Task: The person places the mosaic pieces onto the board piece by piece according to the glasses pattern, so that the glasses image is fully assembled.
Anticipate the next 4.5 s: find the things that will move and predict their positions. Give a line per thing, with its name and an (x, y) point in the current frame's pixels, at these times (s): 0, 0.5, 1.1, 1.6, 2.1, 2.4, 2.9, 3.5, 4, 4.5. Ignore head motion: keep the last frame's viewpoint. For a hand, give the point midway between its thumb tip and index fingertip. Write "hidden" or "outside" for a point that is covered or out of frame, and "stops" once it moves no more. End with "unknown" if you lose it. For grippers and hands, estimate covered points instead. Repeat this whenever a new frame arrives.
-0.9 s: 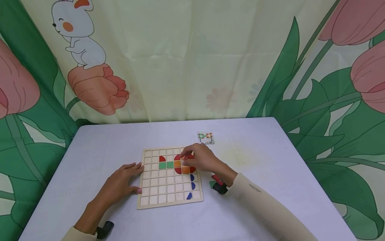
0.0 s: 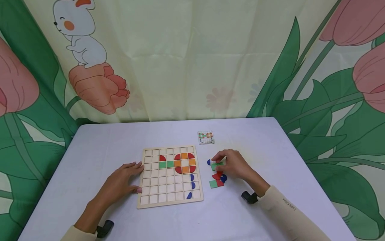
green square tile: (214, 167) (214, 167) (205, 165) (187, 162) (170, 161) (161, 161) (156, 160) stops
right hand: (215, 166) (216, 168) (207, 165) (189, 162) (171, 161) (163, 160) (157, 159) (156, 158) (157, 158) (165, 157)

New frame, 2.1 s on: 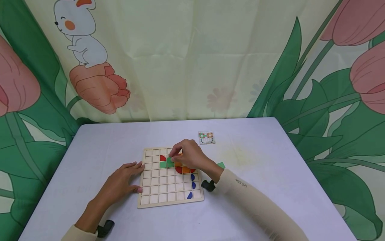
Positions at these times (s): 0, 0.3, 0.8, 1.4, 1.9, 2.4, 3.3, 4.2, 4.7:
green square tile: (170, 161) (162, 161) (156, 160) stops
right hand: (172, 160) (164, 160) (157, 159) (157, 157) (158, 158) (165, 157) (202, 160) (221, 174) (221, 175)

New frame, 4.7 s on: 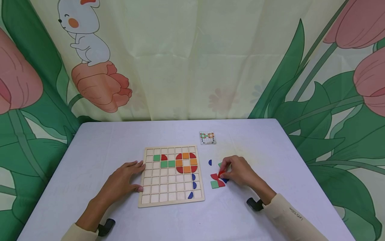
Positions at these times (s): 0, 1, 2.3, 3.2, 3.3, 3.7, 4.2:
red quarter-circle tile: (221, 173) (196, 161) (162, 160) (150, 158) stops
right hand: (222, 175) (196, 164) (163, 158) (151, 156) stops

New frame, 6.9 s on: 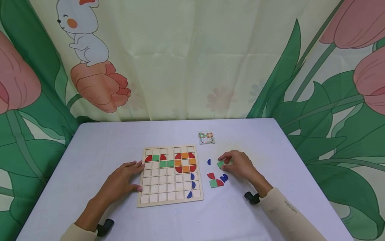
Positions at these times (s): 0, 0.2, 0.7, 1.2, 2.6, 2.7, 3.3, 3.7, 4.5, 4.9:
green square tile: (221, 164) (221, 165) (215, 165) (200, 163) (158, 164) (156, 164) (151, 165) (148, 165) stops
right hand: (222, 165) (223, 166) (217, 165) (203, 163) (161, 164) (159, 164) (153, 163) (151, 164) (151, 165) (159, 165)

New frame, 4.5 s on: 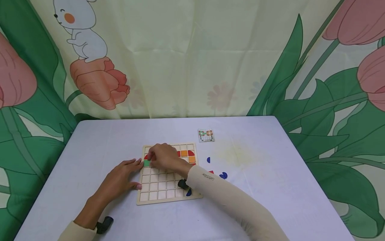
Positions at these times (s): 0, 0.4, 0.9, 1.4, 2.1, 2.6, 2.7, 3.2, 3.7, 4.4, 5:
red quarter-circle tile: (211, 172) (211, 172) (211, 172) (211, 172) (210, 174) (207, 174) (205, 172) (191, 172) (179, 172) (161, 170) (148, 170)
right hand: (151, 163) (159, 163) (181, 161) (207, 165) (212, 176) (209, 175) (206, 175) (193, 173) (181, 172) (163, 170) (151, 170)

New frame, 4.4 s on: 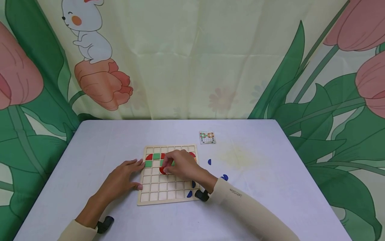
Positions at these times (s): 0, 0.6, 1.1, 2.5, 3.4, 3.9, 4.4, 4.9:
red quarter-circle tile: (162, 171) (150, 170) stops
green square tile: (213, 183) (213, 183) (213, 183) (213, 183) (213, 183) (213, 183) (209, 183) (195, 177)
right hand: (165, 171) (153, 170) (151, 169) (174, 168) (209, 176) (213, 185) (211, 184) (197, 178)

